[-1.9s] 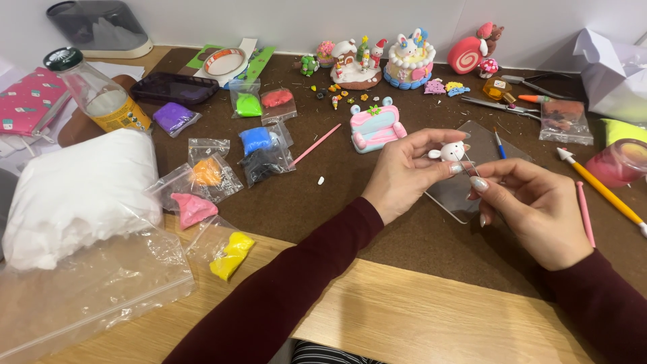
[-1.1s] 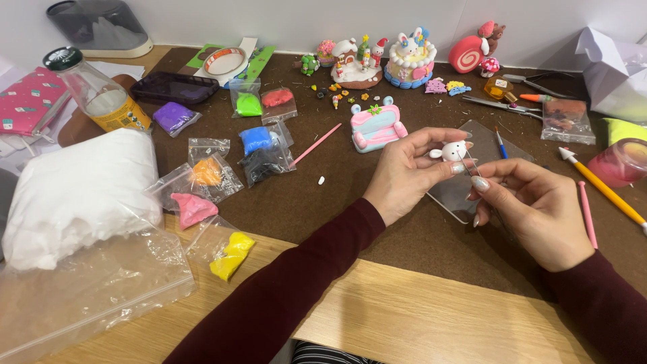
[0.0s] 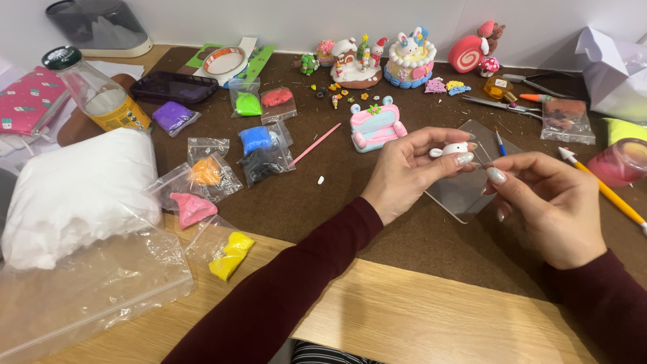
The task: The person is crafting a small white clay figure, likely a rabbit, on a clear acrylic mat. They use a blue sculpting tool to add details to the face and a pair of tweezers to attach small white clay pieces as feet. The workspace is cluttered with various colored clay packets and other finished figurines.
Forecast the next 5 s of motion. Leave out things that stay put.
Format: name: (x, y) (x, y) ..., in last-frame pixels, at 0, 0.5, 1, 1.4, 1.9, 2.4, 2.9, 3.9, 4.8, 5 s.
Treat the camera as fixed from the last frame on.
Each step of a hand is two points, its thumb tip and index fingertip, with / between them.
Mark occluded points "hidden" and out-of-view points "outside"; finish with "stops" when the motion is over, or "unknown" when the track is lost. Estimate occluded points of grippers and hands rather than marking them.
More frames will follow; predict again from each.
white clay rabbit figure: (454, 150) (449, 159) (460, 168) stops
metal tweezers: (496, 173) (519, 160) (546, 154) (545, 155) (565, 169) hidden hidden (566, 191) stops
tiny white clay piece: (320, 180) (320, 180) (320, 180) (320, 180) hidden hidden hidden (448, 215) hidden hidden
left hand: (463, 161)/(468, 138) (459, 174)/(471, 146) (464, 183)/(485, 134) (457, 188)/(472, 133) (381, 112)/(388, 102) (374, 156)/(376, 154) (321, 181)/(315, 171) (448, 211)/(448, 196) (448, 186)/(438, 190) (444, 191)/(444, 186)
right hand: (493, 175)/(493, 171) (515, 157)/(514, 158) (529, 149)/(529, 151) (528, 152)/(526, 156) (550, 167)/(555, 170) (513, 168)/(510, 162) (518, 170)/(510, 159) (462, 214)/(454, 211) (472, 227)/(462, 198) (472, 228)/(464, 202)

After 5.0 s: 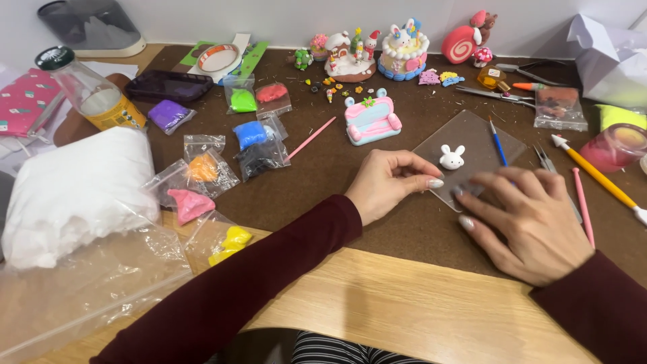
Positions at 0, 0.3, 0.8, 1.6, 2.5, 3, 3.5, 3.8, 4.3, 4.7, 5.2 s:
yellow sculpting tool with white tips: (600, 179) (600, 179) (600, 179) (600, 179) (600, 179) (600, 179) (600, 179) (600, 179) (600, 179) (600, 179) (641, 147)
left hand: (441, 182)/(440, 177) (436, 179)/(439, 173) (434, 184)/(440, 178) (431, 194)/(449, 186) (449, 210)/(442, 191) (448, 208)/(441, 189) (443, 201)/(448, 190) (451, 190)/(459, 189) (455, 217)/(448, 189) stops
right hand: (468, 218)/(461, 192) (471, 217)/(463, 194) (475, 217)/(461, 196) (496, 206)/(471, 185) (507, 201)/(489, 174) (512, 203)/(491, 174) (514, 204)/(491, 174) (514, 197)/(492, 174) (571, 162)/(581, 170) (628, 180)/(635, 184) (627, 181)/(631, 181)

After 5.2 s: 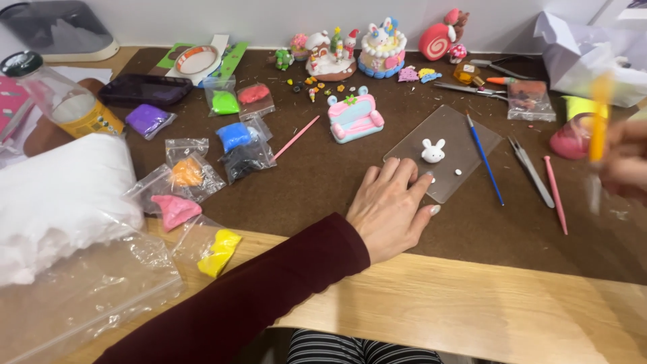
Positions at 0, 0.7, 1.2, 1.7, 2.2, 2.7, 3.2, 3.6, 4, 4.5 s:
yellow sculpting tool with white tips: (600, 131) (515, 159) (514, 137) (499, 144) (504, 142) (496, 145) (549, 138) (553, 137) (535, 145) (545, 138)
left hand: (434, 208)/(429, 178) (434, 207)/(427, 179) (435, 207)/(428, 178) (433, 207)/(425, 182) (434, 207)/(423, 185) (433, 207)/(424, 184) (437, 199)/(440, 175) (470, 204)/(456, 175) (463, 200)/(457, 180) (455, 197)/(456, 177)
right hand: (590, 163)/(593, 163) (468, 176)/(458, 170) (461, 156)/(468, 176) (443, 156)/(457, 182) (445, 151)/(460, 175) (441, 156)/(451, 175) (485, 140)/(491, 162) (477, 145)/(482, 168) (467, 153)/(481, 169) (478, 142)/(485, 163)

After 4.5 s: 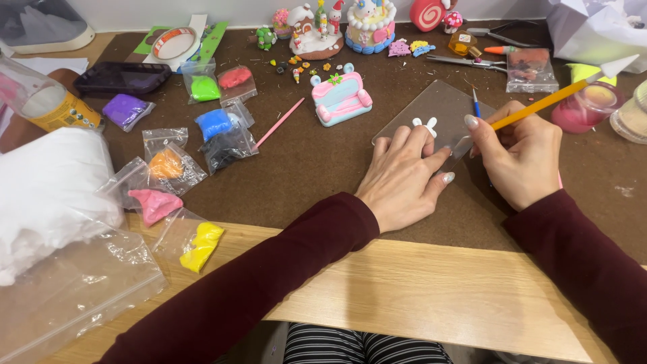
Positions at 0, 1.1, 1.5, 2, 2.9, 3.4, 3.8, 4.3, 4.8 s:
white clay rabbit figure: (425, 128) (425, 128) (425, 128) (425, 128) (422, 127) (401, 103) stops
metal tweezers: (529, 150) (529, 150) (529, 150) (529, 150) (523, 140) (586, 119) (616, 57) (480, 155) (468, 158)
yellow sculpting tool with white tips: (538, 105) (512, 110) (600, 61) (568, 133) (548, 138) stops
tiny white clay piece: (451, 152) (450, 149) (462, 144) stops
left hand: (448, 177)/(449, 154) (448, 175)/(443, 160) (441, 168)/(448, 151) (399, 117)/(406, 102) (418, 133)/(425, 98) (399, 114)/(400, 90) (400, 113)/(400, 92) (403, 113)/(406, 93) (399, 107)/(406, 94)
right hand: (473, 115)/(480, 139) (457, 129)/(471, 144) (539, 92)/(558, 130) (540, 111)/(560, 118) (528, 139)/(544, 147) (592, 111)/(555, 104) (607, 102)/(585, 52) (460, 150)/(456, 158) (453, 158)/(451, 160)

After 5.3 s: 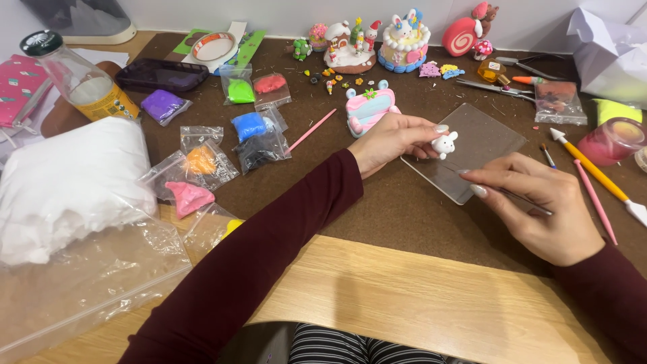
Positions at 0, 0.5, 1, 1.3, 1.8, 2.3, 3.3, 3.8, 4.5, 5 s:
white clay rabbit figure: (444, 144) (447, 155) (448, 154) (449, 154) (448, 143) (445, 135) (444, 133) (480, 123) (499, 129) (500, 132)
metal tweezers: (502, 191) (499, 202) (492, 201) (492, 200) (597, 161) (580, 148) (560, 146) (548, 145) (539, 141) (535, 143)
tiny white clay piece: (491, 169) (491, 169) (491, 169) (491, 169) (491, 169) (491, 169) (499, 151) (513, 132) (506, 126) (503, 129)
left hand: (442, 133)/(450, 136) (449, 146)/(455, 150) (450, 145)/(451, 154) (451, 163)/(454, 151) (440, 153)/(452, 137) (440, 147)/(447, 131) (440, 150)/(451, 128) (472, 121)/(477, 122) (490, 132)/(504, 107) (493, 136)/(506, 114)
right hand: (481, 190)/(465, 178) (483, 197)/(460, 188) (480, 198)/(458, 187) (480, 198)/(458, 186) (552, 149)/(546, 138) (552, 142)/(550, 134) (564, 136)/(553, 142) (562, 136)/(566, 156) (554, 131)/(561, 147) (549, 133)/(558, 154)

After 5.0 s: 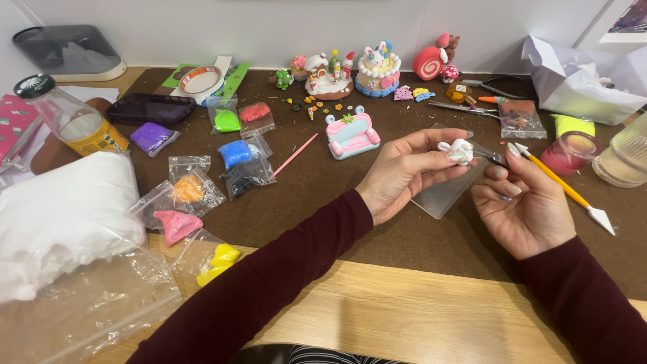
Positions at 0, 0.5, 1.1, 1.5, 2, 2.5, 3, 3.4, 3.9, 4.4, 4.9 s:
white clay rabbit figure: (459, 153) (456, 155) (455, 160) (452, 162) (451, 165) (437, 170) (429, 184) (435, 183) (434, 164) (365, 124) (352, 135)
metal tweezers: (498, 159) (499, 159) (506, 162) (516, 159) (521, 156) (493, 173) (469, 170) stops
left hand: (455, 156)/(466, 135) (453, 153)/(462, 139) (452, 153)/(461, 144) (456, 158)/(457, 149) (455, 159)/(457, 154) (433, 166)/(445, 139) (426, 178)/(441, 154) (433, 168)/(444, 153) (423, 173)/(438, 139) (361, 134)/(371, 107) (346, 150)/(356, 129)
right hand: (508, 150)/(517, 168) (510, 152)/(515, 162) (514, 150)/(515, 168) (524, 152)/(532, 166) (530, 148)/(537, 163) (474, 166)/(467, 153) (436, 199)/(436, 175) (440, 192)/(440, 174) (452, 186)/(453, 163) (459, 183)/(456, 167) (455, 186)/(450, 171)

